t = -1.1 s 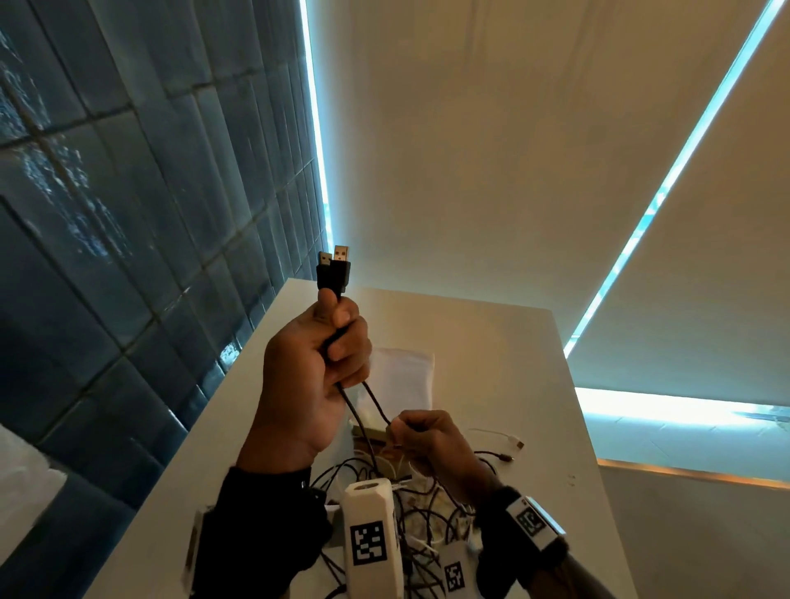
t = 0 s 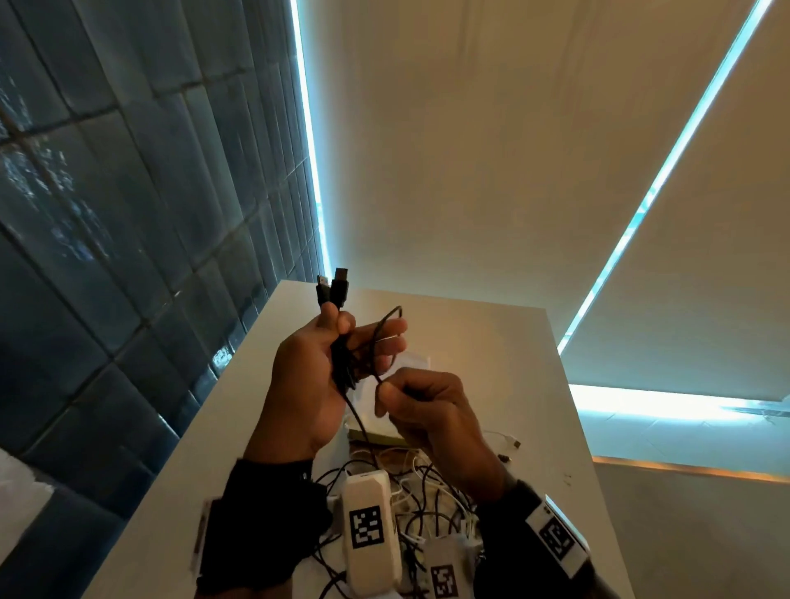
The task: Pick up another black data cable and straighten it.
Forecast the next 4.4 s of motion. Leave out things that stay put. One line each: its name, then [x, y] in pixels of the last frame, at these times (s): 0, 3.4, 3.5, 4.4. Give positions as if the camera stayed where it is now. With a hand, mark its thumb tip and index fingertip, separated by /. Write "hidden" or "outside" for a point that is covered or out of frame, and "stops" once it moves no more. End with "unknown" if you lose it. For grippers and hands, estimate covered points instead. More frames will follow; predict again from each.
black USB cable: [359, 424] [397, 440] hidden hidden
black USB cable: [374, 364] [493, 400] hidden hidden
left hand: [327, 303]/[349, 332] [409, 335]/[418, 368] unknown
right hand: [382, 388]/[384, 413] [530, 412]/[525, 437] unknown

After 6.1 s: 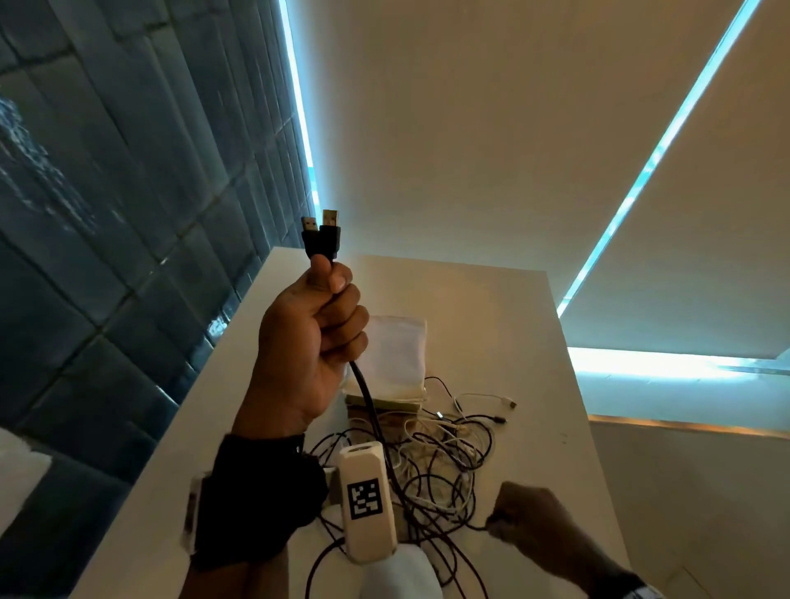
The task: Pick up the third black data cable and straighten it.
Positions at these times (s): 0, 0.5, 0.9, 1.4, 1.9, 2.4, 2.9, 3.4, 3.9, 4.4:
black USB cable: [367, 401] [402, 407] [399, 401] [399, 392] [364, 397] [345, 396] [374, 382] [356, 391] [363, 390] [369, 385]
black USB cable: [372, 408] [406, 408] [403, 401] [412, 392] [368, 397] [352, 396] [379, 382] [365, 391] [367, 390] [376, 385]
black data cable with chunky plug: [479, 527] [454, 391] [431, 344] [410, 364] [395, 373] [401, 319] [396, 364] [398, 379] [400, 288] [393, 363]
left hand: [324, 259]/[337, 291] [427, 297]/[440, 322] [411, 287]/[430, 307] [375, 274]/[397, 309] [352, 272]/[369, 299] [338, 269]/[354, 308] [334, 255]/[347, 288] [328, 255]/[344, 293] [339, 272]/[359, 302] [328, 258]/[348, 290]
right hand: [488, 527]/[496, 520] [450, 351]/[437, 331] [428, 360]/[423, 370] [415, 364]/[412, 395] [422, 392]/[422, 413] [445, 342]/[435, 357] [411, 385]/[415, 407] [431, 405]/[429, 425] [429, 316]/[418, 327] [412, 377]/[406, 397]

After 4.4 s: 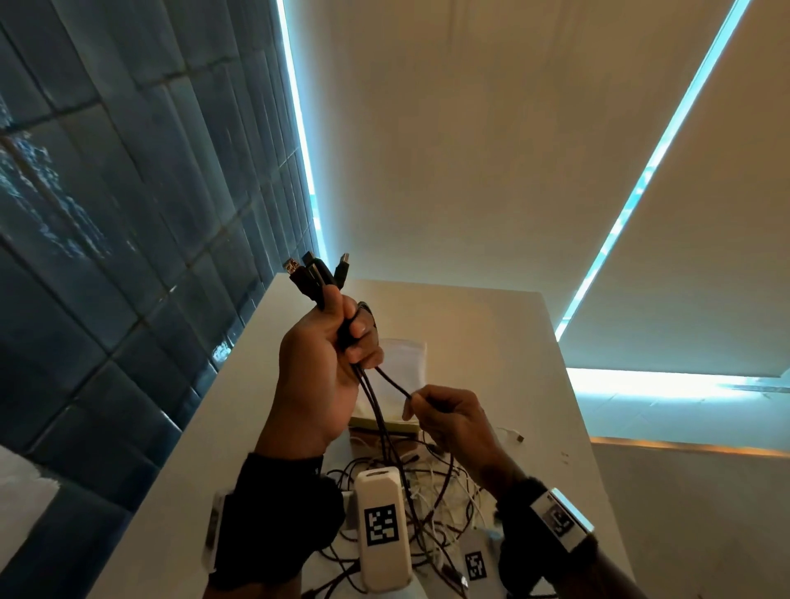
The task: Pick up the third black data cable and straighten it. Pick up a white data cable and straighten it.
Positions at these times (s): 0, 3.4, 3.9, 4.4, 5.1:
black USB cable: [372, 405] hidden [407, 412] [388, 416] [389, 409]
black USB cable: [378, 405] hidden [411, 409] [394, 416] [394, 409]
black data cable with chunky plug: [394, 384] hidden [415, 409] [406, 413] [401, 407]
white data cable: [506, 431] [506, 431] [506, 431] [506, 431] [496, 414]

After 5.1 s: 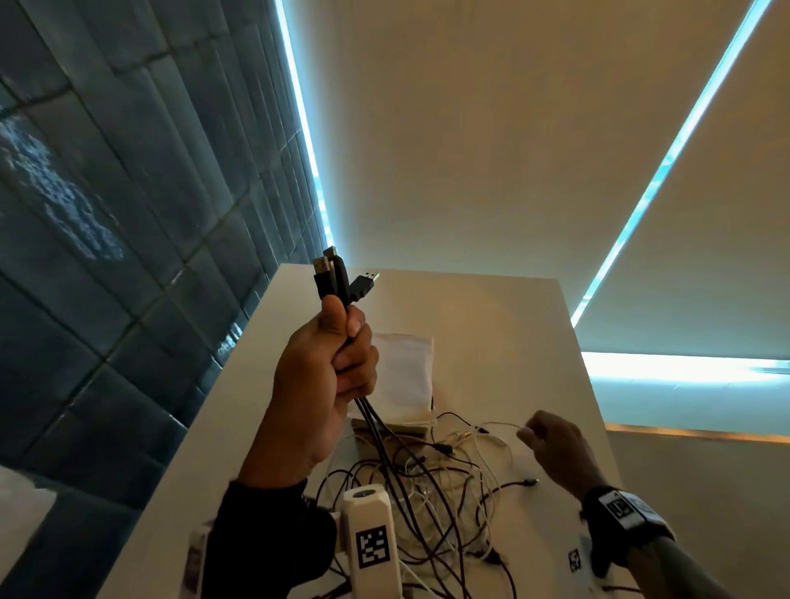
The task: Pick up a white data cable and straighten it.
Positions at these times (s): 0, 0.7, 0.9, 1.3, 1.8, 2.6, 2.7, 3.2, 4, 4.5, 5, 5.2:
black USB cable: [377, 435] [389, 457] [390, 459] [395, 454] [361, 448] [357, 442] [369, 438] [350, 455] [344, 454] [357, 459] [337, 460] [336, 459]
black USB cable: [381, 435] [395, 457] [397, 459] [401, 454] [365, 448] [363, 442] [373, 438] [354, 455] [348, 454] [362, 459] [342, 460] [340, 459]
black data cable with chunky plug: [390, 432] [399, 459] [402, 462] [406, 457] [369, 452] [367, 445] [377, 443] [358, 459] [354, 457] [366, 461] [346, 462] [344, 462]
white data cable: [502, 424] [370, 381] [368, 402] [356, 426] [345, 470] [342, 394] [325, 420] [343, 488] [341, 388] [318, 495] [333, 503] [331, 496]
left hand: [334, 294]/[354, 337] [407, 334]/[407, 354] [400, 335]/[411, 355] [384, 321]/[408, 355] [329, 318]/[346, 348] [335, 319]/[359, 352] [328, 314]/[349, 351] [311, 312]/[328, 350] [328, 326]/[349, 350] [315, 314]/[326, 351] [303, 317]/[312, 355] [308, 312]/[317, 351]
right hand: [519, 431]/[528, 437] [411, 355]/[410, 363] [412, 364]/[412, 373] [411, 367]/[404, 383] [404, 415]/[407, 435] [408, 374]/[403, 393] [390, 405]/[388, 422] [419, 438]/[424, 458] [425, 359]/[415, 363] [396, 428]/[394, 445] [429, 446]/[430, 469] [438, 425]/[434, 443]

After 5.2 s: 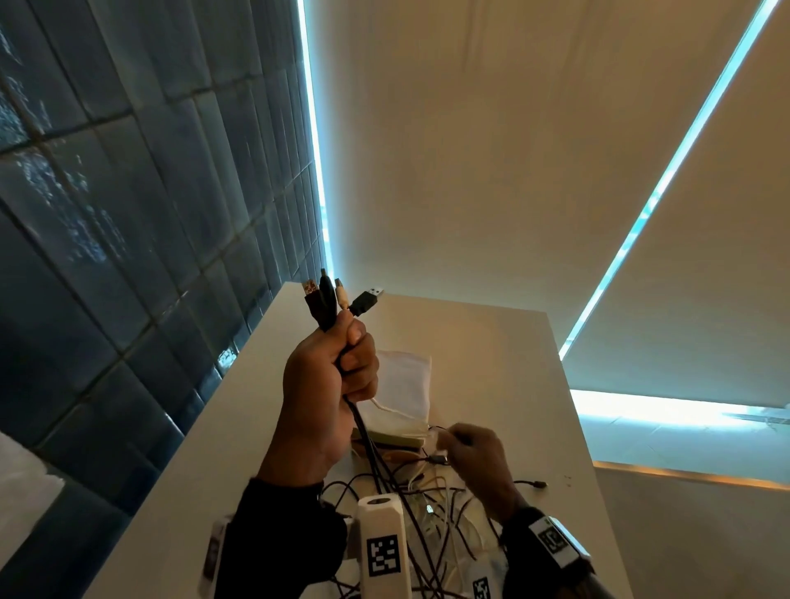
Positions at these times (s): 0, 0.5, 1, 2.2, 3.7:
black USB cable: [364, 438] [385, 428] [376, 432] [371, 426] hidden
black USB cable: [368, 438] [389, 428] [380, 432] [375, 426] hidden
black data cable with chunky plug: [372, 441] [391, 431] [382, 436] [379, 430] hidden
white data cable: [405, 416] [388, 362] [400, 412] [385, 392] hidden
left hand: [346, 312]/[353, 344] [360, 315]/[387, 335] [347, 307]/[355, 342] [323, 301]/[329, 328] unknown
right hand: [439, 434]/[435, 450] [409, 384]/[406, 403] [421, 434]/[423, 449] [410, 416]/[404, 427] unknown

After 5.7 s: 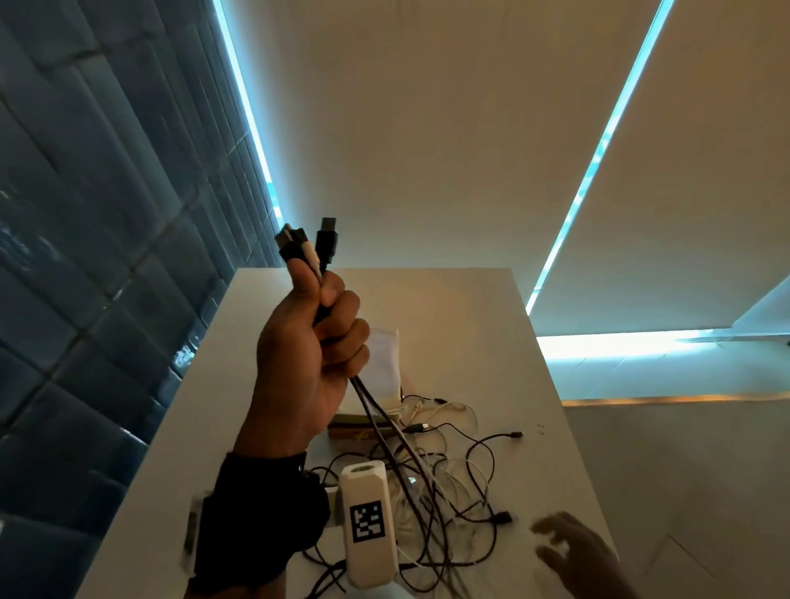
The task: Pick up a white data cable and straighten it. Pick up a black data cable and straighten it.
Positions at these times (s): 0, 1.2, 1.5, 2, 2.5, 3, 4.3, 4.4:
black USB cable: [373, 420] [380, 447] [381, 442] [360, 429] [327, 434] [362, 421] [349, 427] [353, 427]
black USB cable: [388, 420] [384, 447] [385, 442] [368, 428] [336, 434] [372, 420] [359, 426] [362, 426]
black data cable with chunky plug: [393, 424] [386, 450] [388, 447] [374, 432] [341, 437] [377, 425] [365, 430] [368, 431]
white data cable: [405, 442] hidden hidden hidden [360, 455] hidden hidden hidden
black data cable: [494, 519] [415, 391] [404, 339] [385, 377] [393, 387] [379, 352] [370, 310] [374, 346]
left hand: [297, 264]/[329, 306] [393, 312]/[405, 330] [388, 307]/[408, 332] [326, 297]/[347, 336] [305, 290]/[319, 329] [316, 284]/[340, 322] [310, 291]/[329, 320] [304, 290]/[325, 318]
right hand: [530, 534]/[529, 516] [410, 333]/[410, 335] [402, 347]/[396, 361] [397, 382]/[395, 407] [432, 398]/[428, 419] [389, 376]/[388, 400] [397, 336]/[392, 347] [387, 361]/[383, 373]

